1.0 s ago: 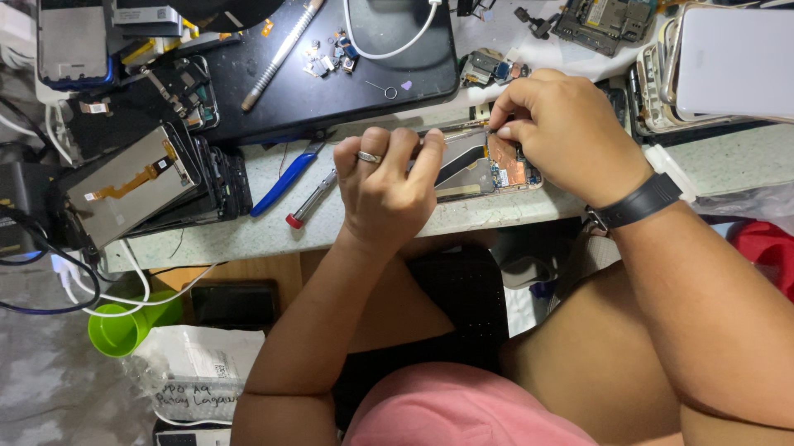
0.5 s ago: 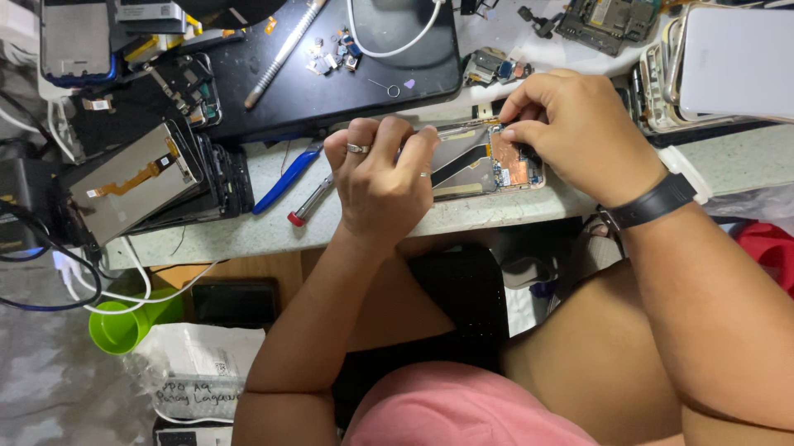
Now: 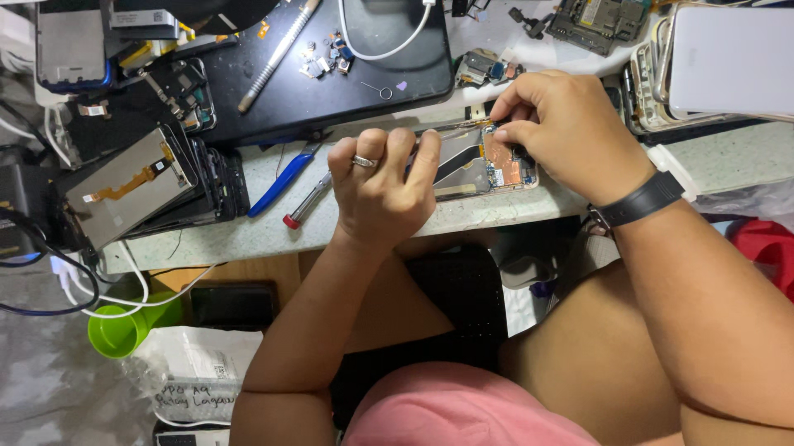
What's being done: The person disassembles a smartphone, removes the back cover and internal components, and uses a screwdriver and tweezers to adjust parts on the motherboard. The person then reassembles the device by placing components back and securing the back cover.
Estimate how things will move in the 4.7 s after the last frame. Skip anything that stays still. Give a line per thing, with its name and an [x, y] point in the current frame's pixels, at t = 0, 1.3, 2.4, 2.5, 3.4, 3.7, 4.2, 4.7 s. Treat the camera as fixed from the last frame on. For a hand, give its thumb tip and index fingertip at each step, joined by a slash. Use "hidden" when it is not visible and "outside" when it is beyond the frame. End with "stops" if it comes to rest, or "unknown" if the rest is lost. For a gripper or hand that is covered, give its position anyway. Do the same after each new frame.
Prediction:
metal tweezers: [437, 129] [444, 134] [431, 138] [433, 138] [428, 148] [433, 143] [433, 137] [432, 153]
left hand: [420, 151]/[428, 135] [436, 134]/[423, 143] [419, 149]/[415, 150] [423, 145]/[418, 143] [414, 145]/[416, 154] [417, 144]/[426, 133] [419, 142]/[427, 128] [413, 163]/[427, 146]
right hand: [500, 131]/[500, 115] [500, 132]/[502, 115] [495, 137]/[492, 113] [493, 150]/[492, 115] [505, 197]/[491, 114] stops

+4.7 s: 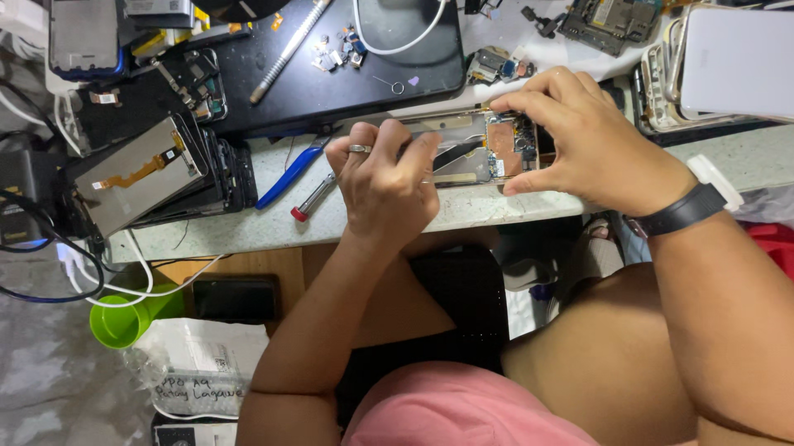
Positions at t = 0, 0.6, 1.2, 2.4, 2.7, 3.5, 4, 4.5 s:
metal tweezers: [440, 147] [441, 155] [445, 152] [442, 158] [438, 155] [428, 171] [440, 153] [362, 133]
left hand: [421, 158]/[435, 140] [417, 177]/[436, 152] [422, 177]/[440, 150] [426, 179]/[440, 163] [431, 180]/[440, 162] [429, 177]/[443, 164] [424, 166]/[429, 156] [391, 148]/[377, 136]

